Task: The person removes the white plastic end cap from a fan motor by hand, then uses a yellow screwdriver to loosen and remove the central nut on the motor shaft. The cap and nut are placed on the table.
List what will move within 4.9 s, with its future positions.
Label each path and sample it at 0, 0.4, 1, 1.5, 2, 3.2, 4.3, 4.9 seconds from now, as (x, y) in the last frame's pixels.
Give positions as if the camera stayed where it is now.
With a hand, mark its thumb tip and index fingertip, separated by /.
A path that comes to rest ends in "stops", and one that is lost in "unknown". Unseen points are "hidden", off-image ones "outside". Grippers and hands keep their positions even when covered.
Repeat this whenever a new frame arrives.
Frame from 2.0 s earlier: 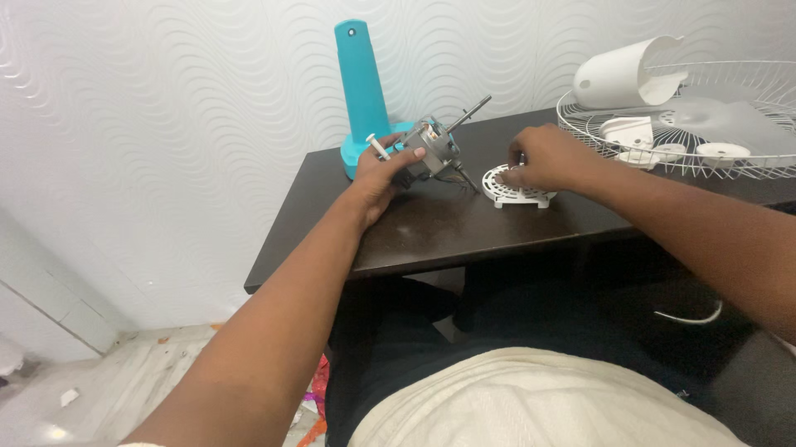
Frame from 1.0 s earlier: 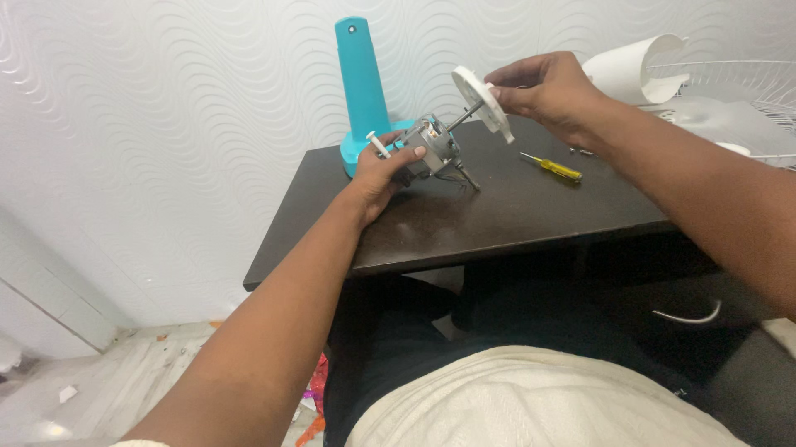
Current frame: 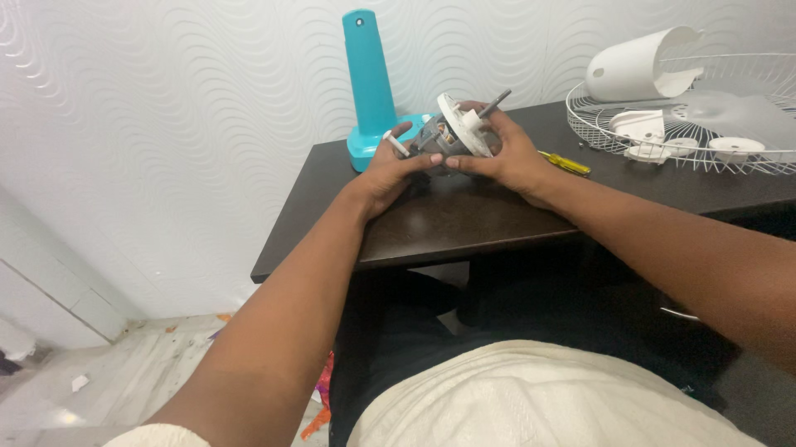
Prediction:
white slotted plastic end cap: (464, 125) (466, 124) (467, 126) (438, 130) (450, 134) (438, 132) (431, 120) (426, 121)
left hand: (439, 161)/(409, 125) (437, 156)/(416, 135) (466, 170)/(431, 106) (453, 170)/(435, 114) (452, 172)/(425, 126) (450, 176)/(425, 117) (448, 160)/(421, 116) (443, 158)/(414, 117)
right hand: (454, 166)/(461, 108) (454, 172)/(460, 108) (458, 169)/(459, 112) (468, 173)/(428, 112) (454, 181)/(452, 117) (446, 173)/(440, 111) (531, 121)/(526, 71) (588, 130)/(577, 126)

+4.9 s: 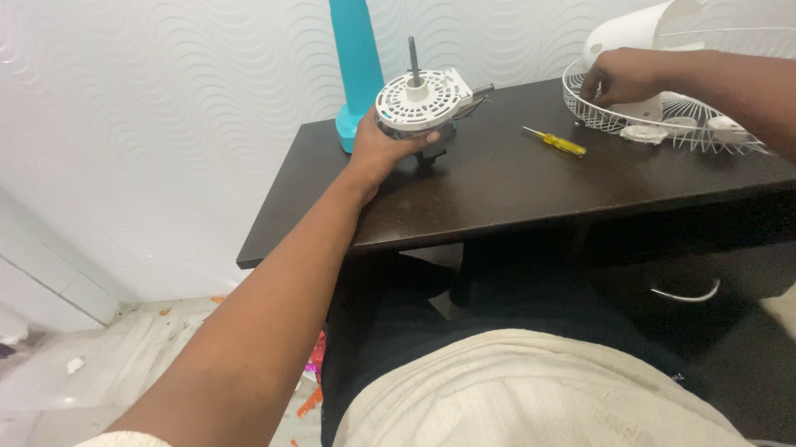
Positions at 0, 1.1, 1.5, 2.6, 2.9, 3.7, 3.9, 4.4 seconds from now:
small metal screw: hidden hidden (572, 84) (515, 89) (478, 80) (462, 104) (459, 129) (454, 123)
left hand: (438, 138)/(409, 94) (438, 139)/(408, 96) (438, 138)/(409, 94) (444, 147)/(413, 93) (446, 152)/(410, 96) (446, 154)/(412, 106) (445, 151)/(411, 105) (443, 148)/(411, 96)
right hand: (594, 106)/(582, 102) (600, 113)/(587, 111) (576, 88)/(571, 78) (522, 94)/(524, 86) (485, 85)/(483, 77) (470, 113)/(468, 101) (460, 136)/(464, 123) (443, 152)/(441, 140)

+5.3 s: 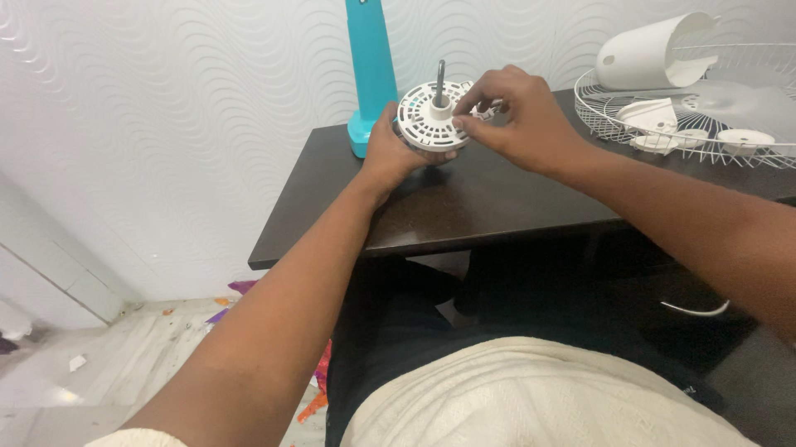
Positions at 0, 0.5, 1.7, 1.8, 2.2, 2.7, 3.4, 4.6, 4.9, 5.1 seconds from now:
grey metal fan motor with shaft: (435, 139) (435, 139) (438, 141) (438, 141) (439, 141) (443, 144) (442, 146) (424, 126) stops
white slotted plastic end cap: (438, 114) (446, 110) (450, 111) (450, 111) (449, 110) (447, 112) (447, 115) (422, 96) stops
small metal screw: (455, 118) hidden hidden hidden hidden (470, 106) (462, 121) (515, 120) (539, 139) (537, 140)
left hand: (455, 156)/(422, 110) (454, 156)/(422, 112) (460, 156)/(426, 86) (458, 157)/(425, 86) (460, 159)/(429, 87) (463, 158)/(428, 91) (461, 158)/(424, 84) (443, 125)/(391, 74) stops
right hand: (457, 126)/(462, 117) (451, 156)/(456, 143) (469, 159)/(465, 140) (467, 159)/(463, 140) (462, 158)/(460, 142) (480, 114)/(485, 105) (465, 127)/(471, 119) (522, 128)/(518, 120) (548, 133)/(538, 136) (546, 136)/(536, 136)

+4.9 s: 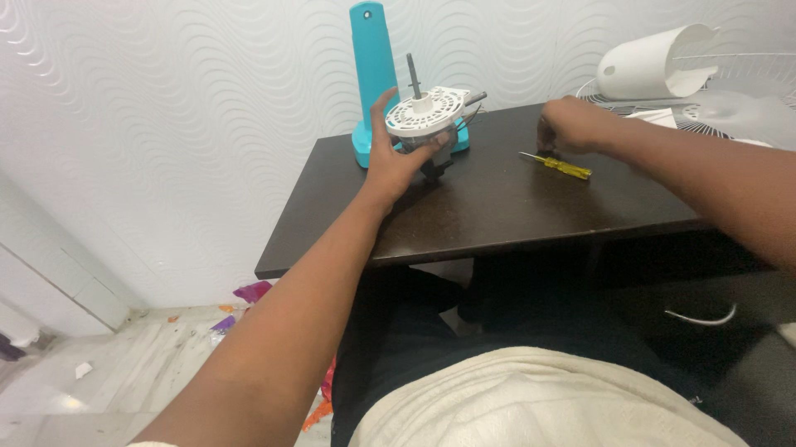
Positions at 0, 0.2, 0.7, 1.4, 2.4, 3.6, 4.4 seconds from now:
grey metal fan motor with shaft: (429, 139) (429, 140) (447, 151) (441, 150) (441, 154) (444, 153) (446, 158)
white slotted plastic end cap: (425, 110) (427, 111) (455, 127) (444, 129) (445, 126) stops
left hand: (446, 140)/(392, 89) (447, 143)/(396, 88) (460, 169)/(440, 120) (458, 170)/(432, 107) (464, 173)/(411, 83) (462, 164)/(433, 95) (456, 165)/(429, 94)
right hand: (553, 144)/(543, 146) (551, 147)/(541, 147) (485, 167)/(457, 78) (454, 179)/(438, 103) (446, 175)/(451, 95) (457, 168)/(453, 94) (450, 166)/(457, 96)

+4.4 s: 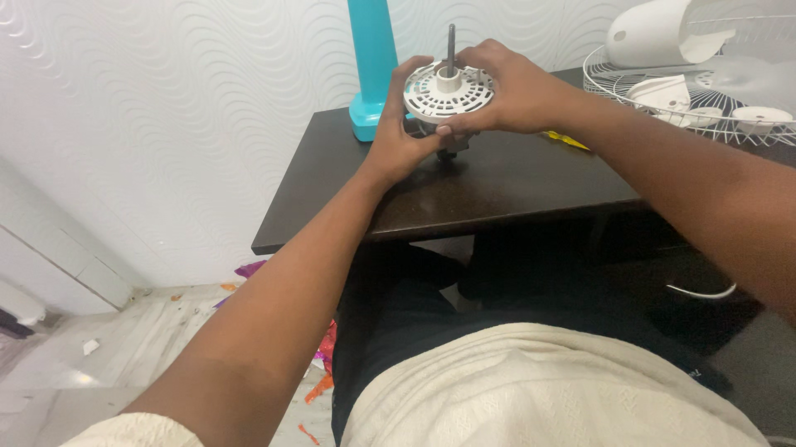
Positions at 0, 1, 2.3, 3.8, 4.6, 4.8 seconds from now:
white slotted plastic end cap: (449, 91) (455, 90) (462, 91) (454, 88) (463, 102) (467, 106)
small metal screw: hidden hidden (540, 77) hidden (486, 108) (484, 116)
left hand: (457, 136)/(428, 59) (458, 137)/(436, 70) (470, 135)/(445, 79) (464, 136)/(436, 74) (466, 144)/(449, 85) (462, 146)/(455, 90)
right hand: (451, 138)/(458, 63) (459, 135)/(472, 60) (546, 82)/(552, 78) (474, 133)/(470, 124) (491, 115)/(493, 102) (487, 123)/(492, 114)

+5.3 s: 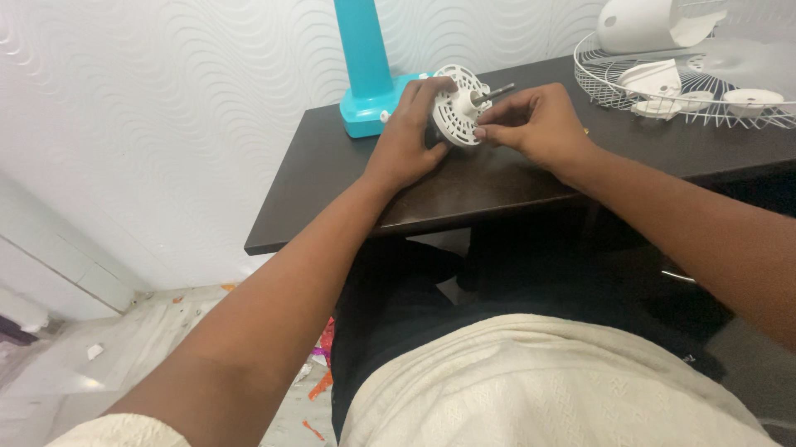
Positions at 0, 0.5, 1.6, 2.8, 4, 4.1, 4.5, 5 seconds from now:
white slotted plastic end cap: (461, 106) (456, 101) (439, 80) (461, 75) (434, 81) stops
left hand: (449, 143)/(453, 86) (437, 138)/(436, 83) (453, 128)/(381, 37) (454, 128)/(397, 62) (470, 129)/(385, 32) (465, 122)/(384, 33) (465, 124)/(405, 48) (464, 121)/(411, 58)
right hand: (481, 134)/(479, 121) (524, 95)/(525, 91) (532, 99)/(514, 93) (461, 124)/(466, 49) (437, 127)/(438, 54) (435, 120)/(436, 53) (438, 121)/(437, 61) (440, 113)/(439, 60)

